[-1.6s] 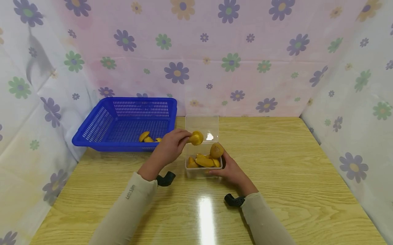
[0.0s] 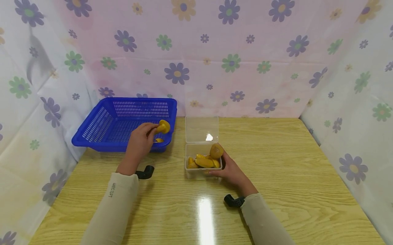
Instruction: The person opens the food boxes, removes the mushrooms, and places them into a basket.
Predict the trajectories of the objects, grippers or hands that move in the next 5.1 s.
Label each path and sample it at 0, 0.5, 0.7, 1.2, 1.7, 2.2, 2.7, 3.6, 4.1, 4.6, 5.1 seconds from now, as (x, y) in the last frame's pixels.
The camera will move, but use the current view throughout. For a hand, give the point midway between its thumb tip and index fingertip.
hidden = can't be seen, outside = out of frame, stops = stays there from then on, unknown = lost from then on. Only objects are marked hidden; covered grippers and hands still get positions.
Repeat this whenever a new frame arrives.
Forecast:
yellow toy mushroom: (163, 127) (159, 129) (159, 129) (158, 135) (152, 136) (146, 137) stops
left hand: (154, 128) (151, 130) (151, 131) (150, 132) (156, 132) (170, 135) (182, 144) (202, 149) (209, 150) (214, 151) (217, 151)

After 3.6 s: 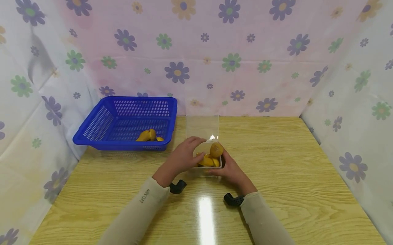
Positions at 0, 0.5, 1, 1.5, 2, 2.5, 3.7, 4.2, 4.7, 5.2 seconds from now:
yellow toy mushroom with brownish cap: (216, 150) (216, 150) (216, 150) (218, 150) (218, 150) (214, 147) (187, 135) (173, 129) (166, 126) (160, 123)
left hand: (202, 148) (209, 149) (214, 150) (217, 150) (217, 150) (214, 146) (185, 132) (170, 125) (161, 120) (154, 116)

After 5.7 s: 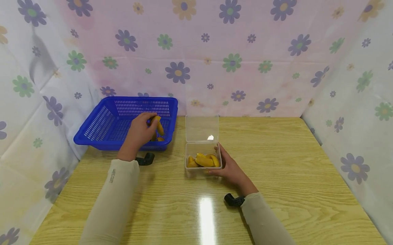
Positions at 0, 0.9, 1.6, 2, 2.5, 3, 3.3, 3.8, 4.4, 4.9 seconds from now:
left hand: (154, 117) (160, 120) (170, 126) (175, 131) (183, 138) (190, 146) (195, 150) (199, 156) (200, 160) (201, 160)

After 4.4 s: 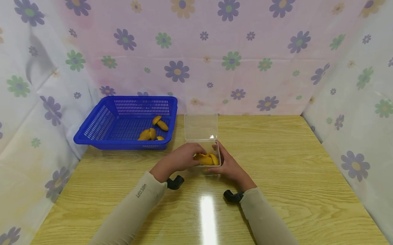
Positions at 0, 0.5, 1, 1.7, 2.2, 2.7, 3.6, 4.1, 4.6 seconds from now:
yellow toy mushroom: (207, 160) (208, 159) (208, 156) (203, 149) (193, 142) (182, 136) (164, 127) (158, 127) (158, 129)
left hand: (200, 159) (200, 159) (199, 153) (191, 147) (182, 141) (171, 135) (153, 128) (147, 128) (148, 129)

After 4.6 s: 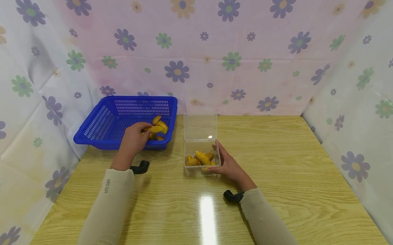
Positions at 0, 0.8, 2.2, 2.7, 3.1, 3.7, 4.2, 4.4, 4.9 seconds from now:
left hand: (148, 129) (151, 132) (175, 140) (184, 145) (192, 150) (198, 154) (201, 155) (202, 157) (201, 160)

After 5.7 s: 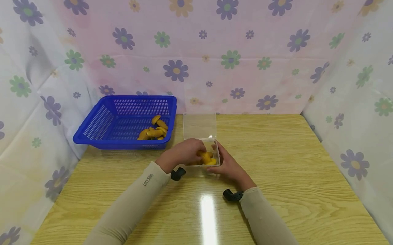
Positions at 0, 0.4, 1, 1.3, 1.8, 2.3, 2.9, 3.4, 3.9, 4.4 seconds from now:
yellow toy mushroom: (207, 159) (205, 155) (200, 149) (193, 144) (182, 139) (170, 134) (160, 127) (153, 125) (151, 124) (150, 122)
left hand: (199, 156) (197, 153) (190, 147) (184, 144) (173, 139) (162, 134) (150, 128) (143, 127) (141, 126) (141, 123)

